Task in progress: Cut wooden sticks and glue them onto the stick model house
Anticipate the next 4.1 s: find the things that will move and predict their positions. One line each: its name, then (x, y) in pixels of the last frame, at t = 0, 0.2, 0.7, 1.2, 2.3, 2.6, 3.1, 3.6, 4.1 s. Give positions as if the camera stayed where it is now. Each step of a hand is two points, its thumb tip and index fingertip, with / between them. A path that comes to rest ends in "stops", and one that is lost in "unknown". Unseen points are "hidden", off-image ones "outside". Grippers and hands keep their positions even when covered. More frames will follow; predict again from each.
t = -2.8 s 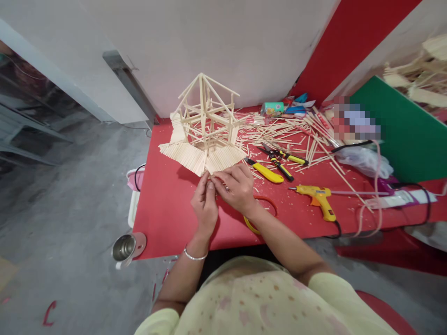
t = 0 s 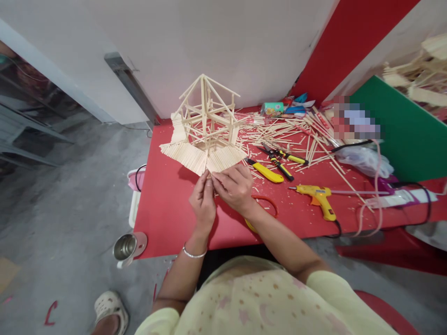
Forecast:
right hand: (214, 180)/(213, 175) (214, 179)/(213, 175) (214, 179)/(214, 173) (215, 180)/(213, 174) (258, 193)/(256, 192) (261, 195)/(259, 194) stops

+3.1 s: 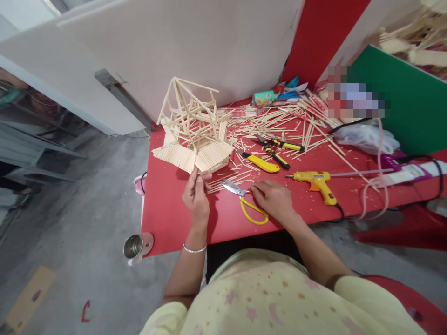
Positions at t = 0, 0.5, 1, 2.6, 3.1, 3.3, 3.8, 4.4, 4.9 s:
yellow hot glue gun: (318, 181) (318, 181) (318, 181) (306, 161) (225, 142) (221, 143) stops
right hand: (254, 187)/(253, 189) (254, 188)/(253, 189) (254, 187)/(253, 189) (303, 178)/(306, 175) (226, 155)/(232, 144) (223, 155)/(229, 144) (224, 155)/(227, 146) (223, 155)/(227, 144) (223, 154)/(227, 142)

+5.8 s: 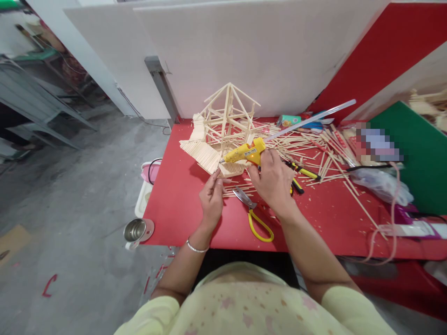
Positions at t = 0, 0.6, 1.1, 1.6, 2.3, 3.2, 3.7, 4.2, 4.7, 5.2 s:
yellow hot glue gun: (251, 152) (251, 152) (251, 155) (251, 153) (251, 151) (271, 155) (321, 201) (321, 208) (324, 213) (324, 213)
right hand: (256, 163)/(259, 154) (256, 165)/(259, 153) (256, 166)/(259, 156) (256, 164)/(259, 153) (257, 163)/(259, 152) (257, 167)/(275, 159) (318, 209)/(321, 221) (330, 215)/(338, 217) (266, 205)/(267, 207) (241, 210)/(247, 217)

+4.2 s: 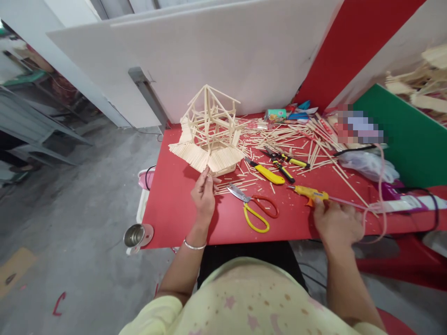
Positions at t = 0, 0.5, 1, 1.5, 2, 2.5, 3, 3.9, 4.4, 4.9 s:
left hand: (211, 177)/(208, 167) (212, 177)/(209, 166) (213, 176)/(208, 166) (214, 176)/(209, 165) (226, 185)/(225, 189) (225, 189)/(224, 202) (225, 192)/(223, 204) stops
right hand: (319, 200)/(329, 201) (256, 197)/(258, 198) (233, 204)/(240, 210) (226, 218)/(234, 221) (229, 221)/(232, 224) (231, 220)/(226, 220) stops

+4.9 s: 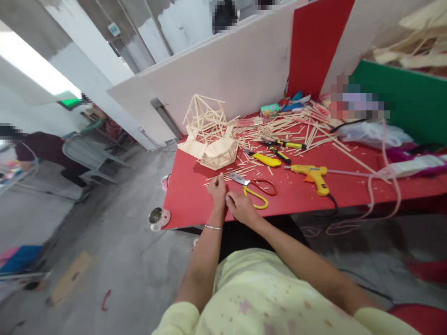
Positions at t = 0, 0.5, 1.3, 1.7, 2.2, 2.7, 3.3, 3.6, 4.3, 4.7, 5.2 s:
left hand: (221, 174)/(221, 187) (219, 172)/(220, 185) (217, 172)/(219, 179) (222, 177)/(224, 177) (227, 178)/(227, 179) (226, 177)/(228, 178) (223, 177)/(225, 179) (221, 176)/(225, 175) (222, 174)/(223, 177) (224, 175)/(224, 179) (229, 173)/(233, 174)
right hand: (229, 197)/(228, 200) (229, 195)/(228, 198) (228, 198)/(226, 200) (252, 189)/(252, 180) (253, 190)/(256, 179) (263, 196)/(259, 184) (260, 195)/(254, 187) (260, 196)/(253, 187) (264, 176)/(262, 175) (260, 174)/(258, 175) (236, 173)/(232, 173)

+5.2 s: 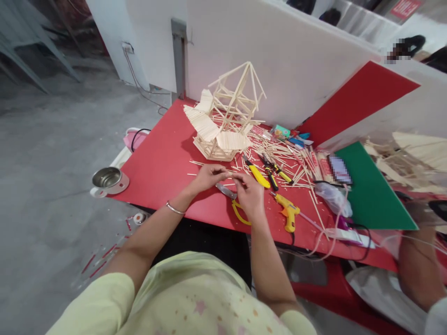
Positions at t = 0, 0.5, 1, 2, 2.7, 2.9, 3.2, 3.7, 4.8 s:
black and yellow pruning shears: (272, 168) (272, 168) (272, 168) (272, 168) (272, 168) (272, 168) (272, 168) (270, 168) (247, 196)
short wooden stick piece: (231, 175) (222, 171) (226, 170) (231, 169) (224, 164) (231, 170) (238, 177) (250, 169) hidden
left hand: (231, 175)/(231, 176) (222, 166)/(218, 173) (224, 175)/(224, 178) (233, 170)/(229, 174) (229, 165)/(220, 170) (236, 172)/(228, 174) (243, 181)/(235, 178) (256, 174)/(248, 172) (257, 187)/(251, 187)
right hand: (238, 179)/(232, 175) (224, 173)/(221, 171) (239, 181)/(236, 183) (239, 183)/(237, 177) (227, 176)/(221, 166) (240, 191)/(235, 182) (249, 212)/(245, 199) (269, 179)/(279, 167) (251, 220)/(265, 193)

